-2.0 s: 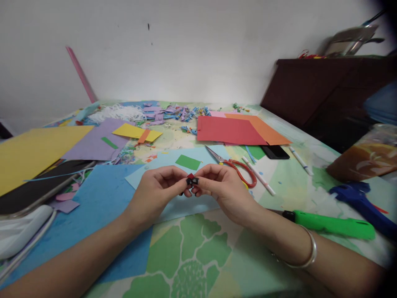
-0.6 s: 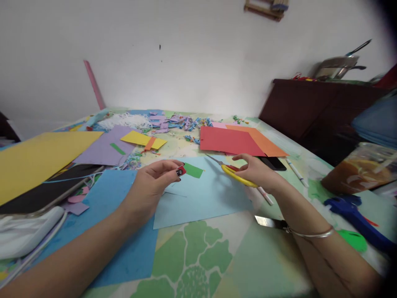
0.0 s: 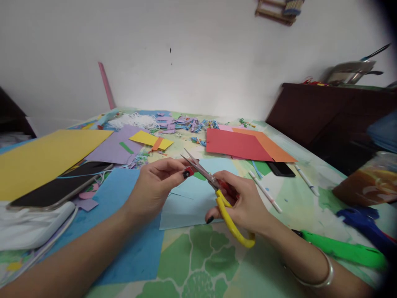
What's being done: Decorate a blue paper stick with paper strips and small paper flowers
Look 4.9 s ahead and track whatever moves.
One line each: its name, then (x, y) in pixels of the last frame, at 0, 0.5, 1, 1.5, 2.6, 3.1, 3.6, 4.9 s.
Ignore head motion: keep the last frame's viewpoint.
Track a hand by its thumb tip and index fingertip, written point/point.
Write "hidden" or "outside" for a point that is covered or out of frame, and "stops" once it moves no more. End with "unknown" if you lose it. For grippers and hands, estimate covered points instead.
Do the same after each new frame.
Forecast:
scissors with red and yellow handles: (218, 190) (216, 192) (216, 192) (215, 193) (215, 195) (215, 194) (215, 193) (226, 180)
small red paper piece: (190, 171) (189, 172) (189, 173) (189, 173) (184, 179) (184, 181) (185, 181) hidden
left hand: (191, 171)/(188, 172) (189, 172)/(189, 172) (190, 172)/(188, 173) (188, 173)/(190, 172) (179, 179)/(188, 176) (179, 181)/(188, 177) (185, 180)/(190, 181) (202, 201)/(213, 200)
right hand: (202, 215)/(213, 190) (201, 216)/(210, 190) (200, 215)/(209, 190) (201, 216)/(210, 190) (206, 220)/(211, 191) (207, 218)/(212, 192) (209, 212)/(214, 193) (216, 201)/(213, 184)

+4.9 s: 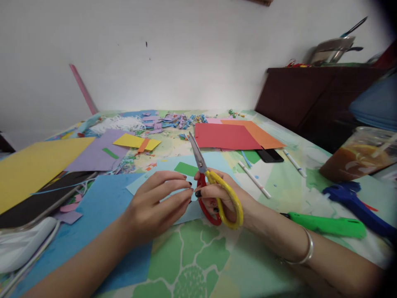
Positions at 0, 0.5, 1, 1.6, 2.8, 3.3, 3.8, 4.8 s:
scissors with red and yellow handles: (207, 175) (204, 181) (203, 186) (199, 188) (200, 191) (200, 192) (201, 191) (202, 183)
left hand: (186, 198)/(196, 196) (196, 196)/(198, 200) (178, 176)/(180, 177) (175, 173)/(180, 169) (167, 178)/(177, 177) (164, 181)/(175, 180) (165, 181)/(172, 182) (188, 202)/(198, 204)
right hand: (200, 196)/(198, 180) (200, 200)/(195, 182) (194, 201)/(200, 187) (195, 200)/(197, 185) (195, 200)/(198, 190) (199, 201)/(197, 191) (199, 201)/(199, 192) (197, 204)/(195, 186)

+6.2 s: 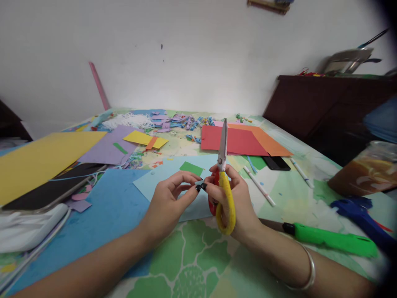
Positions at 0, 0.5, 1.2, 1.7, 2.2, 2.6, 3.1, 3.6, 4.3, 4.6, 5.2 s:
scissors with red and yellow handles: (222, 173) (223, 174) (210, 186) (199, 195) (196, 196) (194, 194) (194, 194) (196, 195) (202, 195) (205, 194) (206, 195)
small light blue paper piece: (200, 184) (200, 181) (176, 163) (175, 163) (174, 164) (172, 163) (171, 164) (173, 164) (176, 165) (177, 165) hidden
left hand: (201, 186)/(201, 190) (203, 184)/(202, 186) (179, 165)/(181, 162) (176, 165)/(178, 163) (178, 166)/(178, 163) (177, 166)/(177, 162) (177, 167)/(178, 161) (176, 167)/(179, 164) (178, 166)/(184, 162) (178, 166)/(185, 165) (174, 168)/(180, 169)
right hand: (203, 188)/(212, 171) (204, 184)/(214, 173) (198, 198)/(204, 184) (190, 206)/(197, 196) (187, 204)/(193, 193) (187, 205)/(191, 192) (185, 205)/(190, 192) (188, 206)/(194, 199) (195, 206)/(199, 198) (199, 205)/(203, 198) (201, 203)/(204, 198)

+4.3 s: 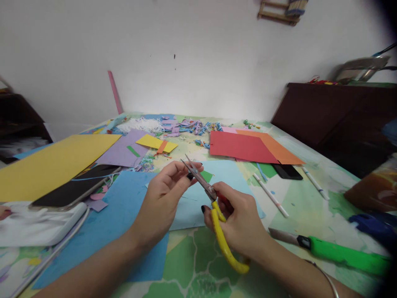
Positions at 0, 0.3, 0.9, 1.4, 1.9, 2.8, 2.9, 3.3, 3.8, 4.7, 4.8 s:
left hand: (194, 172)/(200, 168) (195, 173)/(201, 171) (189, 174)/(195, 175) (189, 174)/(193, 175) (189, 174)/(192, 174) (190, 173)/(194, 176) (189, 174)/(194, 176) (189, 175)/(194, 176) (193, 176)/(195, 172) (194, 175)/(190, 174) (194, 175)/(189, 174)
right hand: (208, 213)/(213, 205) (211, 212)/(216, 205) (213, 210)/(217, 205) (215, 211)/(217, 204) (216, 209)/(217, 203) (215, 207)/(218, 202) (216, 206)/(218, 201) (220, 208)/(219, 200) (213, 212)/(219, 208) (207, 211)/(215, 209) (207, 211)/(214, 209)

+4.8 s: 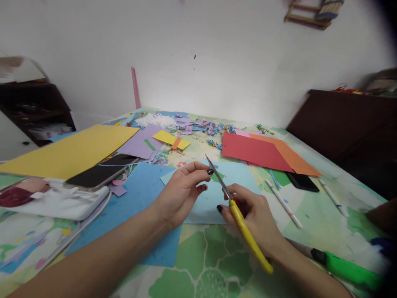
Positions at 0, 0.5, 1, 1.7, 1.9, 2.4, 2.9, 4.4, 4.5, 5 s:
scissors with red and yellow handles: (231, 201) (232, 201) (231, 200) (232, 201) (231, 201) (231, 202) (231, 202) (248, 184) stops
left hand: (213, 173)/(209, 172) (213, 175)/(210, 173) (211, 176)/(211, 174) (209, 175)/(208, 174) (207, 175)/(206, 174) (205, 176)/(204, 175) (203, 179)/(204, 179) (231, 208)/(231, 208) (231, 208)/(232, 208) (231, 204)/(230, 207)
right hand: (221, 210)/(228, 209) (220, 209)/(227, 208) (221, 210)/(227, 208) (221, 211)/(230, 212) (222, 211)/(231, 212) (224, 213)/(231, 213) (225, 210)/(231, 210) (234, 204)/(233, 201) (234, 204)/(233, 202) (231, 204)/(233, 200)

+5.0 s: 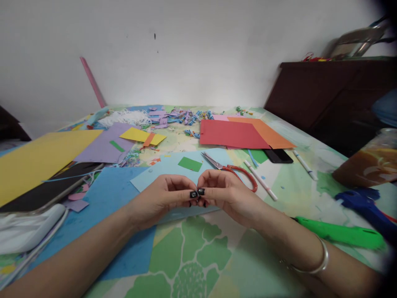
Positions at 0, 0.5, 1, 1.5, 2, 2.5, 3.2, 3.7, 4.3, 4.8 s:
small red paper piece: hidden (199, 192) (197, 190) (196, 203) stops
small light blue paper piece: hidden hidden (194, 197) (186, 191) (190, 190) (190, 188) (190, 189) (191, 187) stops
left hand: (200, 194)/(199, 197) (201, 198)/(201, 189) (198, 193)/(199, 189) (185, 193)/(188, 183) (190, 192)/(189, 181) (192, 190)/(190, 180) stops
right hand: (198, 194)/(201, 190) (201, 188)/(200, 186) (200, 189)/(199, 186) (206, 200)/(200, 194) (197, 193)/(192, 192) (197, 190)/(192, 194) (197, 191)/(191, 195) (197, 189)/(191, 193) stops

